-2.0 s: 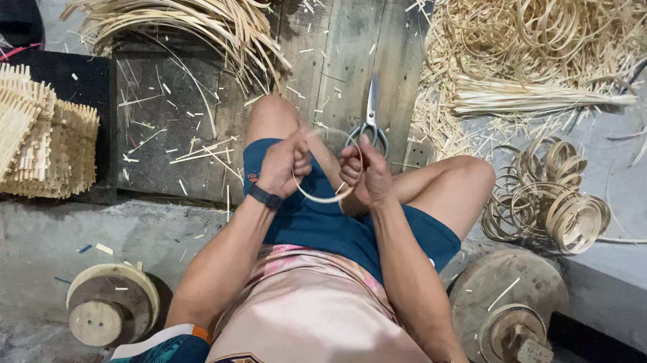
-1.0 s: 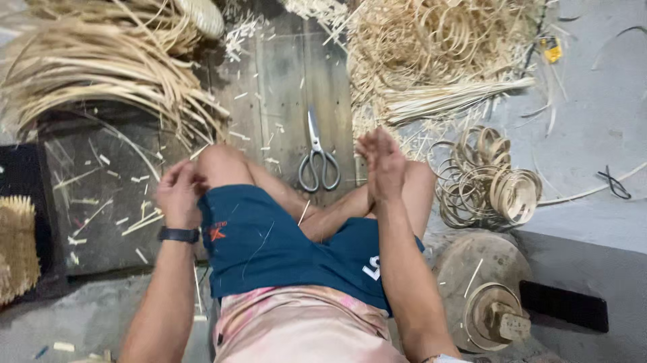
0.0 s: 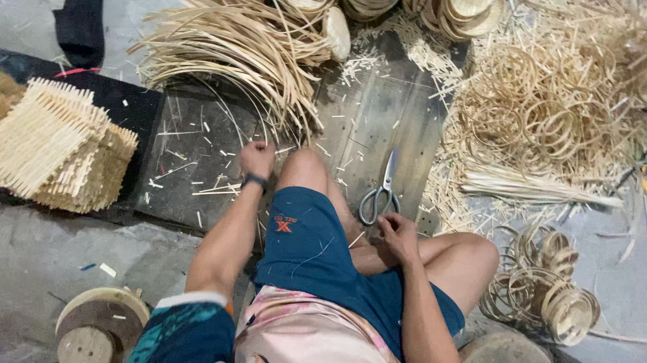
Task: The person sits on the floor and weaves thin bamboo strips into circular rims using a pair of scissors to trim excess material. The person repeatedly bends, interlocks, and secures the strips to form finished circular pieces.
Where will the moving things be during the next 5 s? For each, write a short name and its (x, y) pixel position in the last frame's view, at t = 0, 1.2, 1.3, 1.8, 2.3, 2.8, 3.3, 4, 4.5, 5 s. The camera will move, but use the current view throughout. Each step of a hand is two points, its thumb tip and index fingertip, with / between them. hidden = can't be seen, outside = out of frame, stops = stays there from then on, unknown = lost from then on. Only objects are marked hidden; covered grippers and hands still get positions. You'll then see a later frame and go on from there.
flat bamboo rim strip: hidden (328, 236) (323, 234) (330, 213) (302, 214) (302, 222) (311, 226) (285, 211) (269, 227) (271, 224)
left hand: (271, 142)/(266, 144) (241, 173)/(260, 177) (228, 175)/(248, 192) (279, 217)/(268, 228) (293, 207)/(294, 211) (313, 215)/(307, 222) (315, 221)/(306, 233) (258, 210)/(267, 217) (244, 227)/(251, 235) (249, 226)/(254, 232)
right hand: (380, 218)/(379, 220) (413, 195)/(418, 193) (409, 195)/(409, 194) (401, 195)/(383, 194) (320, 218)/(322, 204) (331, 228)/(313, 218) (322, 223)/(320, 216) (483, 194)/(484, 193) (455, 198)/(455, 198) (441, 197)/(441, 195)

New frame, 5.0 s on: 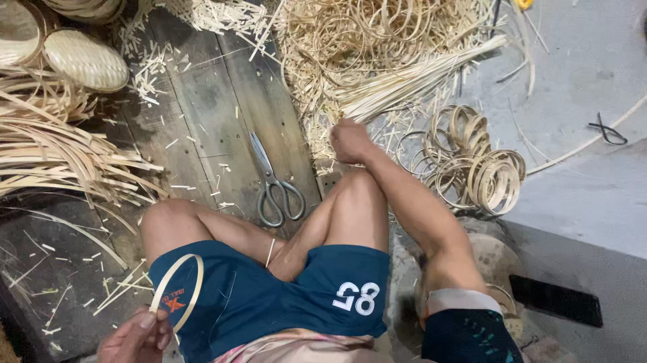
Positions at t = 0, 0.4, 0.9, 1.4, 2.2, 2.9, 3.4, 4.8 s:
flat bamboo rim strip: (177, 294) (178, 243) (205, 246) (214, 250) (216, 253) (288, 274) (228, 231) (291, 194)
thin bamboo binding strip: hidden (318, 215) (295, 254) (288, 256) (233, 265) (293, 240) (161, 302) (250, 203)
left hand: (149, 319)/(162, 317) (173, 274)/(183, 267) (211, 278)/(219, 266) (219, 279)/(225, 267) (239, 275)/(243, 267) (274, 283)/(288, 285) (240, 233)/(236, 237) (270, 218)/(280, 211)
right hand: (335, 144)/(335, 141) (239, 244)/(228, 238) (235, 268)/(234, 263) (233, 274)/(234, 270) (251, 261)/(248, 253) (222, 231)/(225, 235) (235, 291)/(224, 287) (263, 199)/(258, 203)

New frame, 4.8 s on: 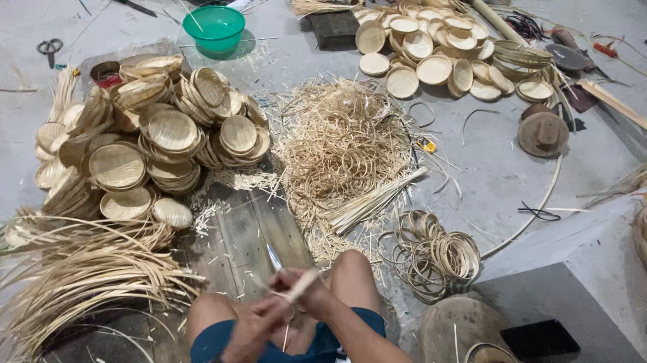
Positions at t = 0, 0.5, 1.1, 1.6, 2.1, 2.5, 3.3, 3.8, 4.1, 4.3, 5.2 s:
flat bamboo rim strip: (298, 288) (282, 278) (276, 302) (291, 332) (300, 287) (285, 293) (293, 302) (293, 265) (281, 268) (268, 272) (200, 275)
thin bamboo binding strip: (268, 287) (254, 338) (298, 356) (297, 261) (243, 266) (243, 246) (231, 284) outside (330, 335) (351, 333) (253, 249)
metal scissors: (276, 264) (276, 264) (276, 264) (276, 264) (276, 264) (276, 264) (276, 264) (276, 264) (276, 264) (276, 264) (276, 306)
left hand: (284, 310)/(291, 305) (259, 290)/(264, 278) (277, 282)/(279, 275) (277, 297)/(277, 294) (286, 288)/(287, 288) (281, 291)/(284, 288) (284, 275)/(278, 286) (284, 268)/(275, 262) (277, 266)/(263, 261) (246, 272)/(249, 261) (197, 290)/(200, 286)
right hand: (277, 281)/(274, 290) (276, 317)/(273, 311) (283, 277)/(280, 281) (306, 248)/(302, 242) (281, 281)/(279, 276) (294, 283)/(296, 276) (300, 278)/(292, 274) (283, 282)/(287, 297) (298, 289)/(302, 309) (313, 268)/(309, 280) (288, 329)/(297, 322)

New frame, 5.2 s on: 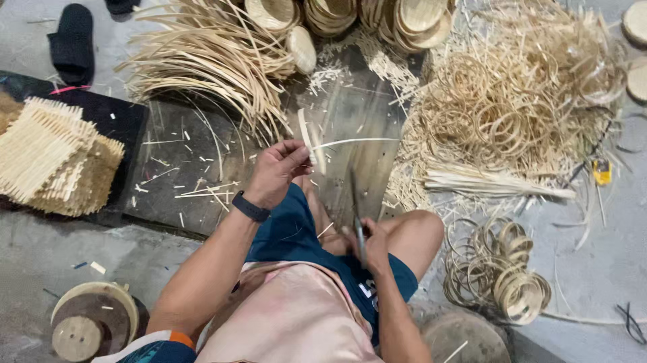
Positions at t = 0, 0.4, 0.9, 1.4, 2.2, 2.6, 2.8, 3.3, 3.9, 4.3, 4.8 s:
flat bamboo rim strip: (311, 139) (334, 152) (335, 159) (305, 155) (342, 227) (353, 241) (364, 204) (363, 199) hidden hidden hidden
flat bamboo rim strip: hidden hidden hidden hidden hidden hidden hidden hidden hidden (212, 147) (199, 151)
thin bamboo binding strip: (359, 140) (373, 157) (373, 170) (385, 145) stops
metal scissors: (358, 220) (352, 217) (344, 225) (356, 218) (344, 186) stops
left hand: (302, 152)/(305, 148) (324, 167)/(327, 165) (326, 172)/(328, 169) (301, 162)/(304, 160) (343, 181)/(349, 192) (363, 166)/(354, 206) (364, 164)/(358, 185) (352, 159)/(344, 167) (277, 160)/(273, 156) (222, 181)/(216, 182) (132, 165)/(145, 173)
right hand: (344, 231)/(354, 232) (341, 236)/(354, 233) (334, 243)/(345, 237) (340, 228)/(355, 230) (344, 199)/(350, 193) (355, 205)/(359, 197) (397, 187)/(388, 187) (411, 189)/(392, 200) (413, 193)/(406, 193) (371, 224)/(365, 224) (342, 209)/(333, 207)

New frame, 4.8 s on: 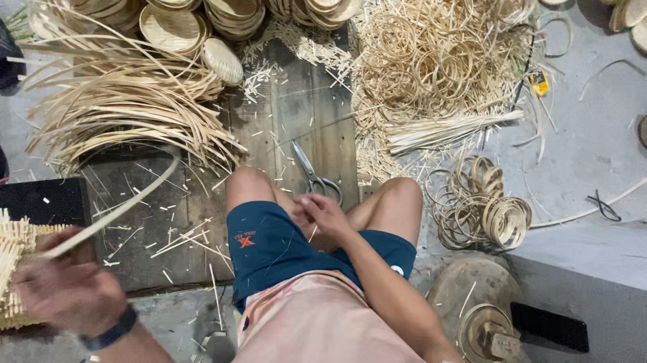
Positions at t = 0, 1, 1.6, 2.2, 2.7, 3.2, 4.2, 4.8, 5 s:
flat bamboo rim strip: (121, 209) (260, 231) (248, 229) (239, 232) (238, 235) (246, 234) (185, 182) (217, 170) (232, 175)
thin bamboo binding strip: (339, 120) (339, 120) (339, 120) (339, 120) (339, 120) (339, 120) (296, 147) (245, 184) (252, 192)
left hand: (45, 261)/(67, 261) (193, 233)/(199, 238) (210, 216)/(218, 218) (241, 218)/(241, 227) (244, 221)/(244, 230) (249, 227)/(247, 237) (150, 200)/(159, 199) (213, 196)/(217, 192) (225, 202)/(228, 197)
right hand: (304, 199)/(295, 200) (317, 173)/(308, 186) (267, 185)/(268, 177) (268, 228)/(238, 224) (261, 228)/(247, 227) (251, 230)/(246, 222) (273, 149)/(271, 145) (245, 187)/(246, 187) (258, 195)/(260, 196)

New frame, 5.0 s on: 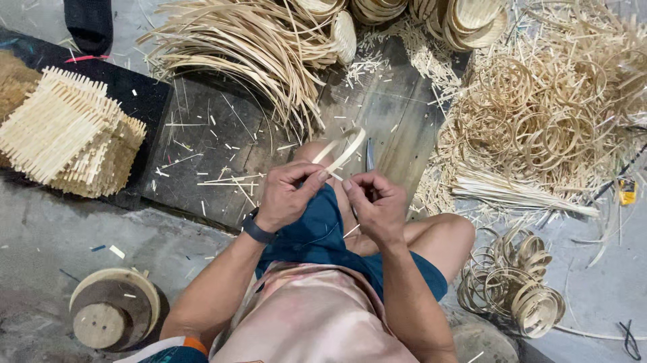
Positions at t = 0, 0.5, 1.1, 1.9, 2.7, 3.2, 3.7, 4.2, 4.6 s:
flat bamboo rim strip: (338, 155) (379, 192) (407, 207) (397, 186) (395, 183) (429, 225) (415, 184) (391, 221) (350, 190)
thin bamboo binding strip: (339, 177) (358, 188) (434, 175) (275, 156) (363, 169) (409, 176) (392, 217) (375, 259) (341, 235)
left hand: (323, 176)/(325, 173) (357, 203)/(361, 201) (382, 206)/(384, 213) (375, 201)/(382, 204) (377, 200)/(379, 196) (401, 226)/(403, 230) (395, 189)/(401, 178) (373, 192)/(377, 189) (368, 181)/(371, 181)
right hand: (349, 183)/(349, 186) (372, 190)/(376, 185) (405, 219)/(403, 214) (395, 228)/(393, 224) (392, 216)/(394, 209) (403, 191)/(400, 190) (402, 193)/(397, 187) (390, 203)/(397, 200) (399, 198)/(403, 197)

